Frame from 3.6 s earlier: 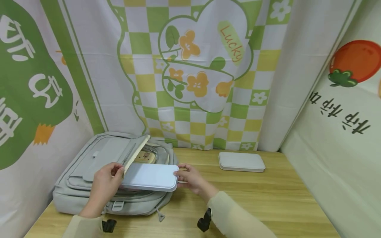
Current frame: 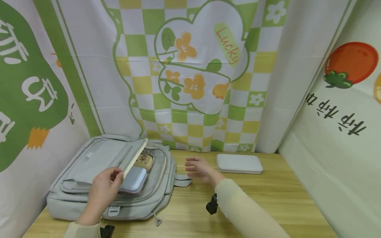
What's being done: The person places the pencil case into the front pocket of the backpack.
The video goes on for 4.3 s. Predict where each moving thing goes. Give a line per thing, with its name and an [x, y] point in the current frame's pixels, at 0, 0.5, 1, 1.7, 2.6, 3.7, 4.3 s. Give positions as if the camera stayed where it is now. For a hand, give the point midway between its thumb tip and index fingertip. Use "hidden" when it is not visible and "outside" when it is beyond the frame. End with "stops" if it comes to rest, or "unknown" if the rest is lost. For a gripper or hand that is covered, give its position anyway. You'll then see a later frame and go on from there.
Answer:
right hand: [190, 161] [215, 155] [238, 155] [260, 159] [260, 161] [257, 170] [258, 169]

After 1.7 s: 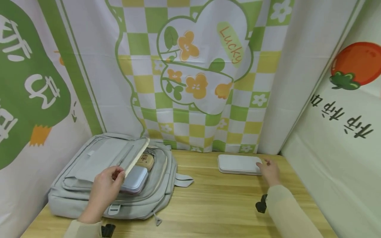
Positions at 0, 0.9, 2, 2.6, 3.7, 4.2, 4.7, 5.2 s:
white pencil case: [240, 165] [240, 164] [239, 169] [238, 169] [231, 170] [216, 166] [196, 163] [178, 159]
right hand: [263, 160] [262, 163] [259, 171] [260, 170] [256, 173] [242, 168] [223, 165] [203, 161]

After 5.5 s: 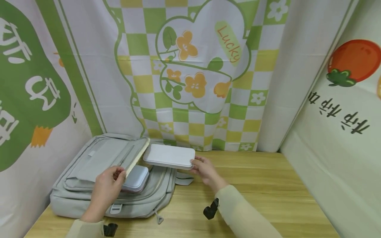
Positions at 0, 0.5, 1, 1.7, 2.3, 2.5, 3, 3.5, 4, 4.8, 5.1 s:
white pencil case: [169, 156] [161, 157] [159, 159] [155, 158] [152, 158] [151, 157] [149, 157] [148, 158] [152, 158] stops
left hand: [128, 170] [128, 170] [128, 170] [130, 171] [131, 171] [132, 173] [132, 173] [131, 172] [132, 174] [140, 179] [143, 184]
right hand: [195, 159] [184, 158] [179, 161] [171, 159] [164, 160] [161, 159] [157, 160] [151, 163] [160, 167] [186, 178] [194, 183]

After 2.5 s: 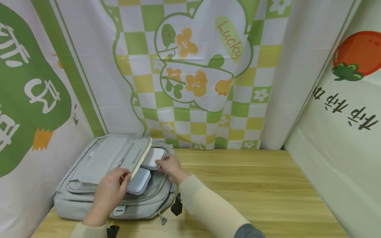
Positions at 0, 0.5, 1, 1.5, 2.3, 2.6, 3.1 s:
left hand: [134, 174] [134, 174] [132, 174] [134, 176] [142, 180] [146, 185] [149, 188]
right hand: [163, 159] [159, 160] [153, 163] [162, 167] [189, 178] [197, 183] [207, 185]

